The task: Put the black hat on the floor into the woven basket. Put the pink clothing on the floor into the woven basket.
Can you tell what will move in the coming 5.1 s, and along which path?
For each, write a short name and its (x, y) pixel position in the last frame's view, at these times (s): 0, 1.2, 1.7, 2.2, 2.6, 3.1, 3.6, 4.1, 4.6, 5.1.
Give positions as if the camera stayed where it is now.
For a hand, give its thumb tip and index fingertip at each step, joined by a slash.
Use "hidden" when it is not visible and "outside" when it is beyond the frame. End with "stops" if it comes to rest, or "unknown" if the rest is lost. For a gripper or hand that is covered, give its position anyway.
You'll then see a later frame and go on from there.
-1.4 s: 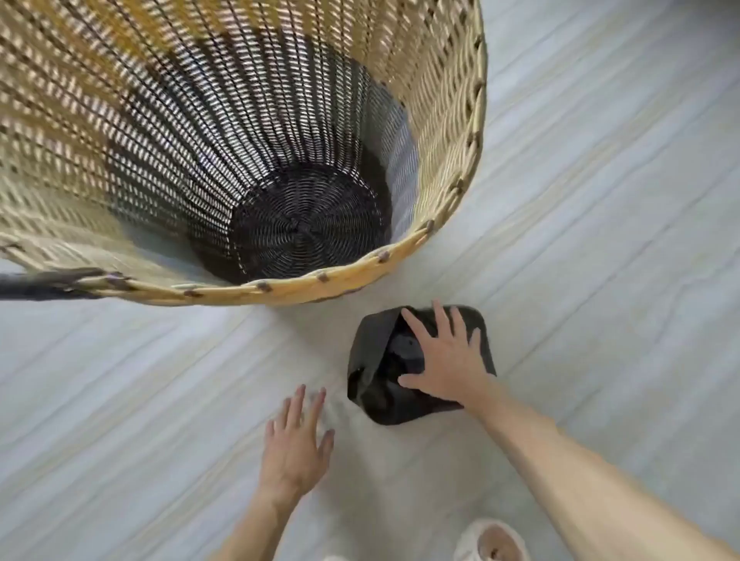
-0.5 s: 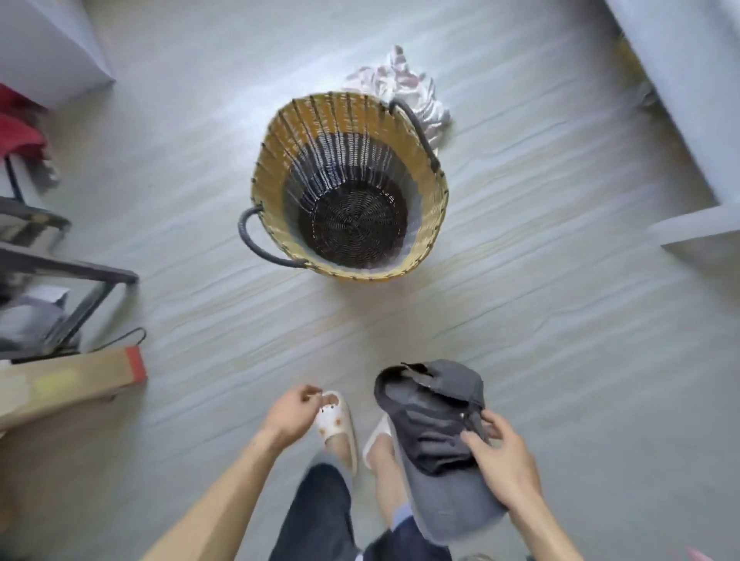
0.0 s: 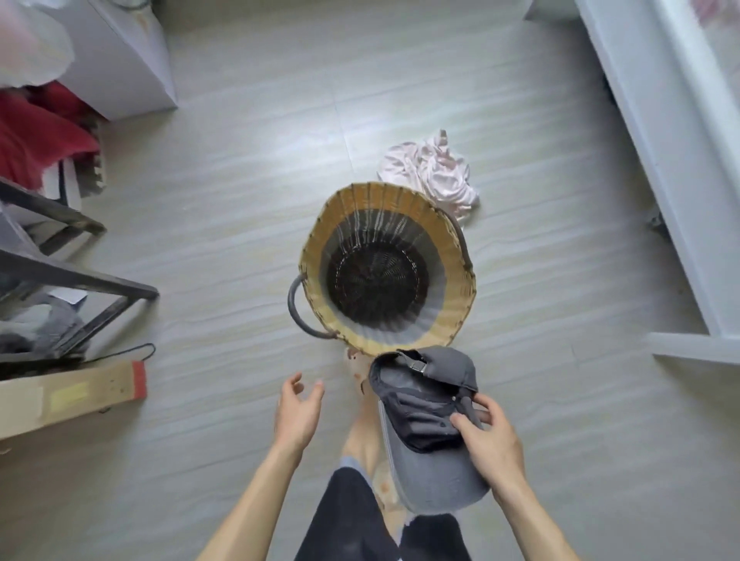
black baseball cap: (429, 422) (337, 284) stops
pink clothing: (430, 175) (430, 175) (430, 175) (430, 175) (430, 175) (430, 175) (438, 167) (566, 61) outside outside
left hand: (323, 379)/(302, 375) (282, 340)/(272, 341) (551, 312)/(558, 307) (535, 196)/(536, 198) (473, 181)/(470, 187) (419, 250)/(403, 252) (430, 232)/(432, 242) (500, 91)/(500, 108) (535, 80)/(537, 82) (628, 207)/(611, 202)
right hand: (452, 417)/(464, 398) (405, 304)/(397, 300) (678, 266)/(668, 259) (639, 136)/(628, 132) (497, 99)/(491, 103) (419, 194)/(414, 169) (452, 172)/(443, 167) (577, 55)/(563, 61) outside outside

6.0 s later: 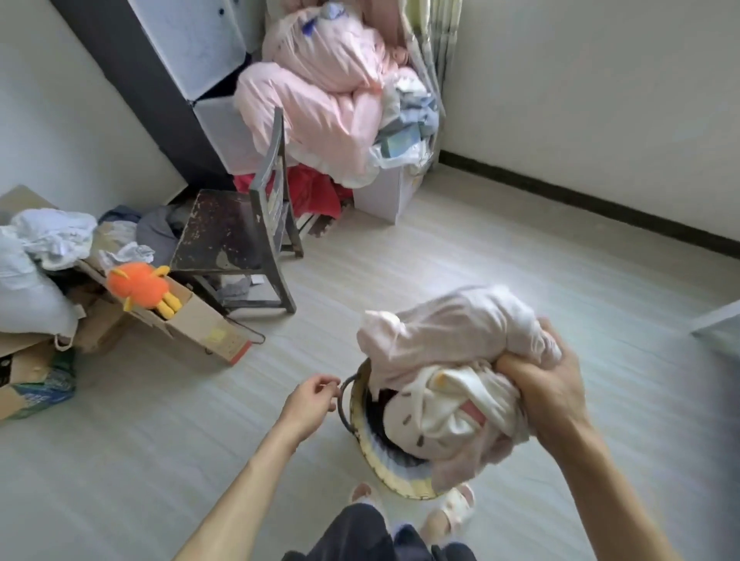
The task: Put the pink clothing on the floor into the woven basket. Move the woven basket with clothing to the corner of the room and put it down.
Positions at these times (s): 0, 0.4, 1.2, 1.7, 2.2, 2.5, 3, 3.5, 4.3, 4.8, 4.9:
pink clothing: (453, 376) (412, 398) (397, 384) (390, 394) outside stops
woven basket: (395, 440) (395, 440) (417, 405) (417, 408) (415, 413) (420, 416) outside outside hidden hidden hidden
left hand: (333, 383)/(341, 382) (340, 402)/(336, 400) (348, 381)/(348, 387) (349, 385)/(349, 396) (349, 392)/(352, 403) (362, 392)/(367, 398) (527, 438)/(533, 461) outside unknown
right hand: (499, 367)/(499, 335) (435, 418)/(434, 400) (395, 386)/(411, 374) (398, 392)/(399, 393) (475, 418)/(490, 416) (491, 406)/(485, 417) outside unknown

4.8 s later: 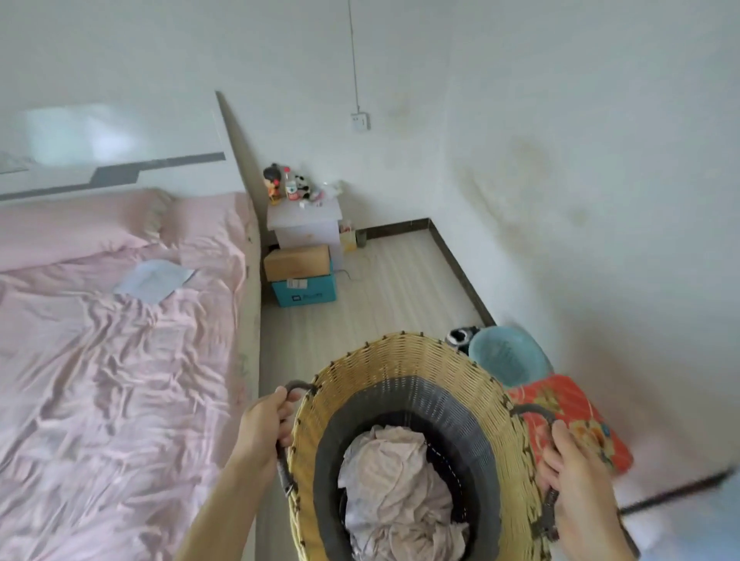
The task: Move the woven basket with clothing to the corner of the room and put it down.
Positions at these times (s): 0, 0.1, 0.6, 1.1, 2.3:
woven basket: (413, 460) (421, 393) (414, 215) (424, 157) (420, 197)
left hand: (284, 390)/(304, 398) (301, 340)/(321, 347) (342, 196)/(352, 199) (373, 146)/(380, 150) (391, 189)/(388, 187)
right hand: (549, 411)/(531, 428) (533, 344)/(515, 364) (483, 188)/(470, 198) (472, 143)/(463, 149) (433, 217)/(445, 222)

